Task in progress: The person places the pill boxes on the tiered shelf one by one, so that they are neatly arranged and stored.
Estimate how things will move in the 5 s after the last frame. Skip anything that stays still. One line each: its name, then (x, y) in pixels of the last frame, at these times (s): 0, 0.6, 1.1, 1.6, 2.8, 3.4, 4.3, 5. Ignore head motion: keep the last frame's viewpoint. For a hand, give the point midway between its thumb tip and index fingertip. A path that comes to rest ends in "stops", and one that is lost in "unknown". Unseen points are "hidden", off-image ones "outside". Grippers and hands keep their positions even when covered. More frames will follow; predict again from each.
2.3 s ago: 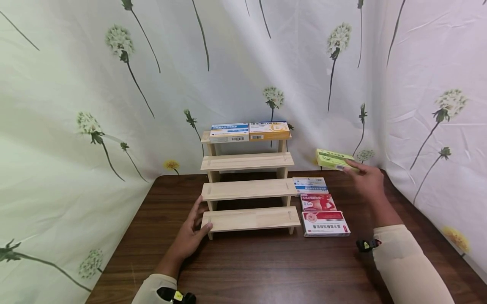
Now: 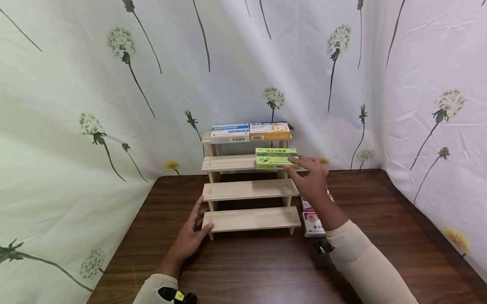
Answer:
green pill box: (276, 158) (258, 158) (244, 158) (233, 160) (227, 160) stops
right hand: (276, 162) (258, 161) (243, 161) (232, 163) (227, 163) (232, 163) (248, 173) (272, 187)

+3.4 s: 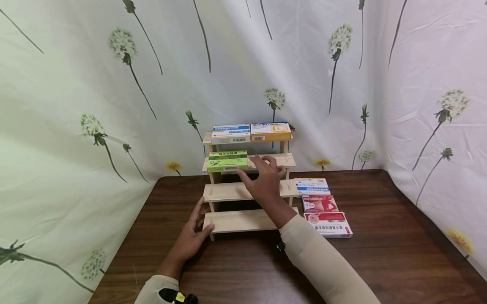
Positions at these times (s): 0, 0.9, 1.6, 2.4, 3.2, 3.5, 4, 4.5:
white pill box with red stripe: (328, 224) (328, 224) (328, 224) (328, 224) (328, 224) (328, 224) (328, 224) (343, 225)
right hand: (233, 164) (249, 174) (273, 187) (313, 199) (329, 213) (331, 218) (331, 223) (331, 225)

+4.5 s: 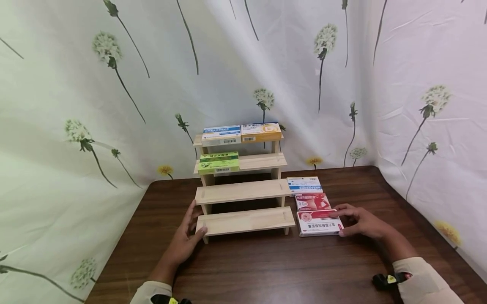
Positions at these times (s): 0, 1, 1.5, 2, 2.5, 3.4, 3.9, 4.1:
white pill box with red stripe: (320, 222) (320, 223) (321, 224) (322, 225) (324, 225) (326, 212) (326, 202) (325, 199)
right hand: (323, 223) (323, 224) (325, 224) (327, 223) (329, 223) (332, 212) (333, 204) (332, 199)

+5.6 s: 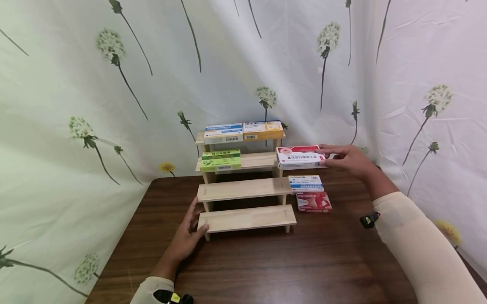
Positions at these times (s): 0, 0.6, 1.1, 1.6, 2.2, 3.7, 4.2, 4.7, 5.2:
white pill box with red stripe: (301, 157) (289, 154) (279, 154) (271, 156) (266, 156) stops
right hand: (308, 155) (295, 153) (285, 154) (277, 155) (272, 155) (283, 154) (289, 160) (295, 167) (301, 177)

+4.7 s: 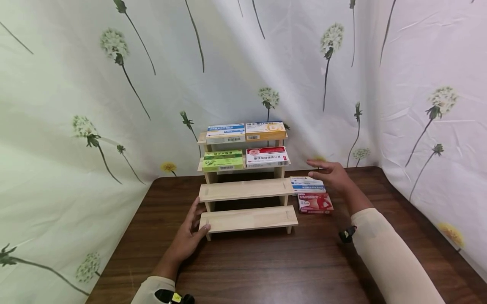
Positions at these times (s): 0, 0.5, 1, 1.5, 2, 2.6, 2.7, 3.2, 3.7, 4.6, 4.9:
right hand: (297, 168) (303, 178) (313, 185) (317, 193) (316, 200) (315, 205) (315, 205) (316, 205) (317, 206) (322, 205) (322, 204)

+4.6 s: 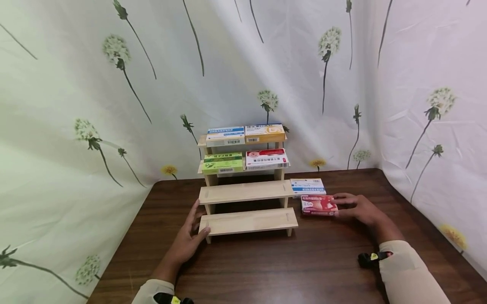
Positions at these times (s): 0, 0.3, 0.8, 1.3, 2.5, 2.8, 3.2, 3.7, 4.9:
red pill box: (320, 205) (319, 205) (320, 202) (319, 198) (322, 187) (318, 183) (310, 184) (295, 185) (263, 188)
right hand: (322, 207) (322, 206) (322, 203) (321, 200) (327, 188) (323, 186) (315, 186) (301, 188) (268, 193)

